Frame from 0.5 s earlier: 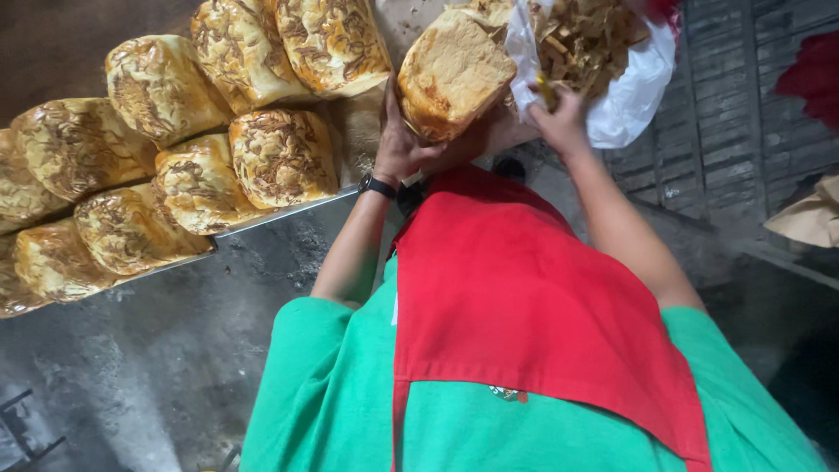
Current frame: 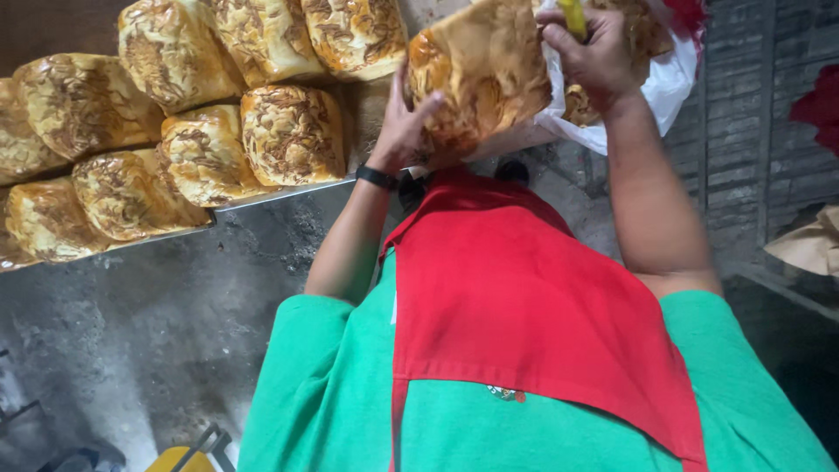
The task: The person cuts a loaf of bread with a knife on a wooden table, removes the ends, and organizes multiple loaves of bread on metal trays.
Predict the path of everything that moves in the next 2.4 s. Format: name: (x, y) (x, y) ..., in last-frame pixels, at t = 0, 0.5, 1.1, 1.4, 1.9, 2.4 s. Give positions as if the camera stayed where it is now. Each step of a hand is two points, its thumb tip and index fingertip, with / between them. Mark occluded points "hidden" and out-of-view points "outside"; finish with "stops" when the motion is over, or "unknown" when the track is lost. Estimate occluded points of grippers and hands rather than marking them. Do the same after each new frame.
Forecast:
yellow-handled knife: (572, 13) (547, 32) (541, 63) (562, 77) (534, 29) (617, 28)
left hand: (435, 95)/(402, 57) (421, 77)/(414, 81) (453, 47)/(451, 30) (452, 51)/(449, 35) (464, 103)/(438, 49) (474, 129)/(438, 56)
right hand: (548, 32)/(544, 24) (550, 50)/(556, 33) (571, 104)/(585, 80) (601, 123)/(615, 102) (521, 57)/(523, 74) (583, 23)/(609, 21)

